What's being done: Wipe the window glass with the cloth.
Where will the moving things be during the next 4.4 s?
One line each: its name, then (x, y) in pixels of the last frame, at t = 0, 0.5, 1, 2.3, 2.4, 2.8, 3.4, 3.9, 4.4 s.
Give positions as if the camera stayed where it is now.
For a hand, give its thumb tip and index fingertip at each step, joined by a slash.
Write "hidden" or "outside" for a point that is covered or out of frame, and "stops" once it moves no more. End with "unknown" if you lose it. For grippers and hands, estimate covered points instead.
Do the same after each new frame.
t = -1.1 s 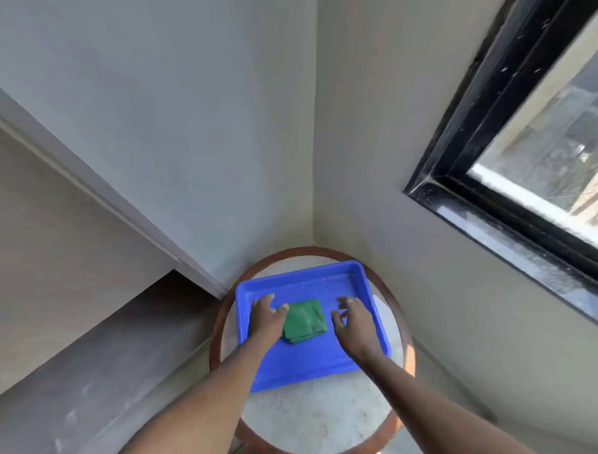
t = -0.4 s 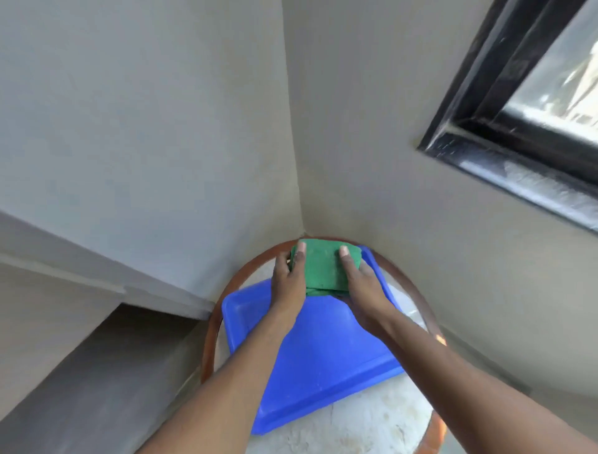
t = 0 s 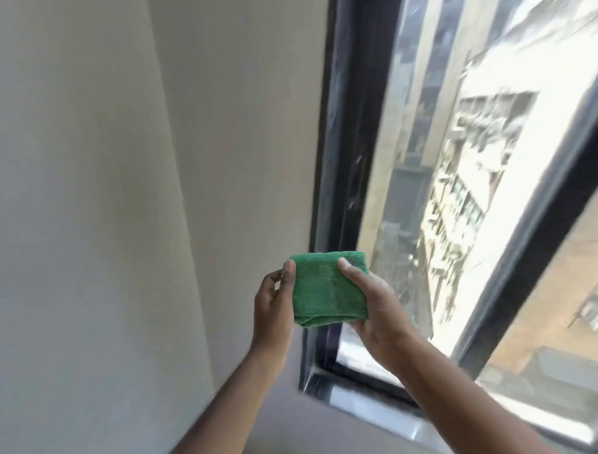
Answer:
folded green cloth: (328, 288) outside (446, 84) outside (486, 150) outside outside outside outside
left hand: (297, 255)/(309, 267) (399, 21)/(393, 13) (385, 74)/(371, 32) (386, 67)/(368, 31) (383, 72)/(368, 31) (383, 66)/(364, 27) outside outside outside
right hand: (342, 256)/(330, 261) outside (460, 91)/(437, 42) (504, 55)/outside (474, 196)/(486, 143) (520, 95)/(582, 18) outside outside outside

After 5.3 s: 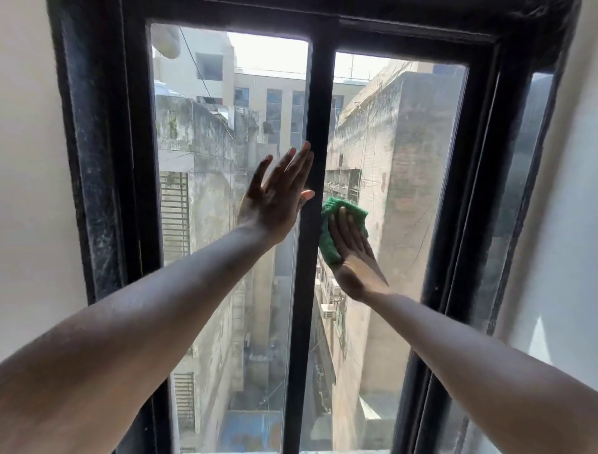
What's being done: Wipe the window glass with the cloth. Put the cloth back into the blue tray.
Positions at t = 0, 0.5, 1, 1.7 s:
folded green cloth: (342, 226) (286, 287) outside outside
left hand: (305, 189)/(306, 151) (251, 252)/(272, 274) outside outside
right hand: (326, 252)/(337, 213) (287, 283)/(266, 284) outside outside

